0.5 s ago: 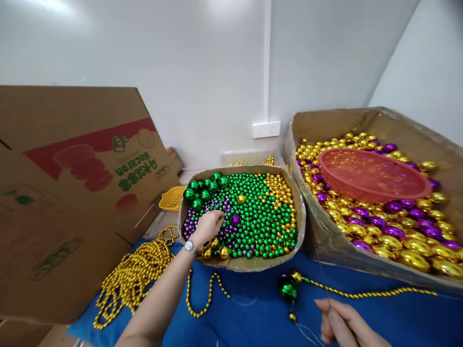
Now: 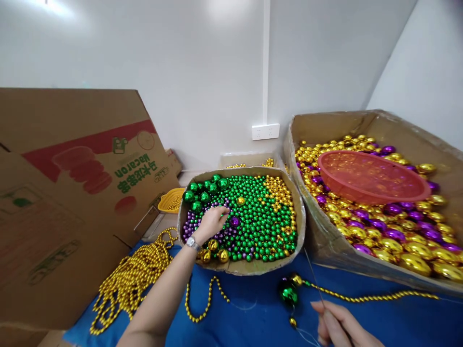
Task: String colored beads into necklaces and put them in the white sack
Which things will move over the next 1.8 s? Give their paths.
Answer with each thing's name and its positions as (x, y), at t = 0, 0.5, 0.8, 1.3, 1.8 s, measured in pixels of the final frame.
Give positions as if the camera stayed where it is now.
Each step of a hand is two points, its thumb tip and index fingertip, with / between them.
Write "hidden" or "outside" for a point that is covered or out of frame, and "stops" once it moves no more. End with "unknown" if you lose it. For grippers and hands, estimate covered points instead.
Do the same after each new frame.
large purple bead: (234, 222) (234, 222) (239, 219) (249, 240) (256, 252)
long beading needle with thread: hidden (314, 284) (328, 281) (284, 275) (280, 278)
left hand: (228, 214)/(231, 213) (235, 208)/(236, 205) (244, 222)/(243, 217) (248, 234)/(254, 230) (263, 257)/(261, 243)

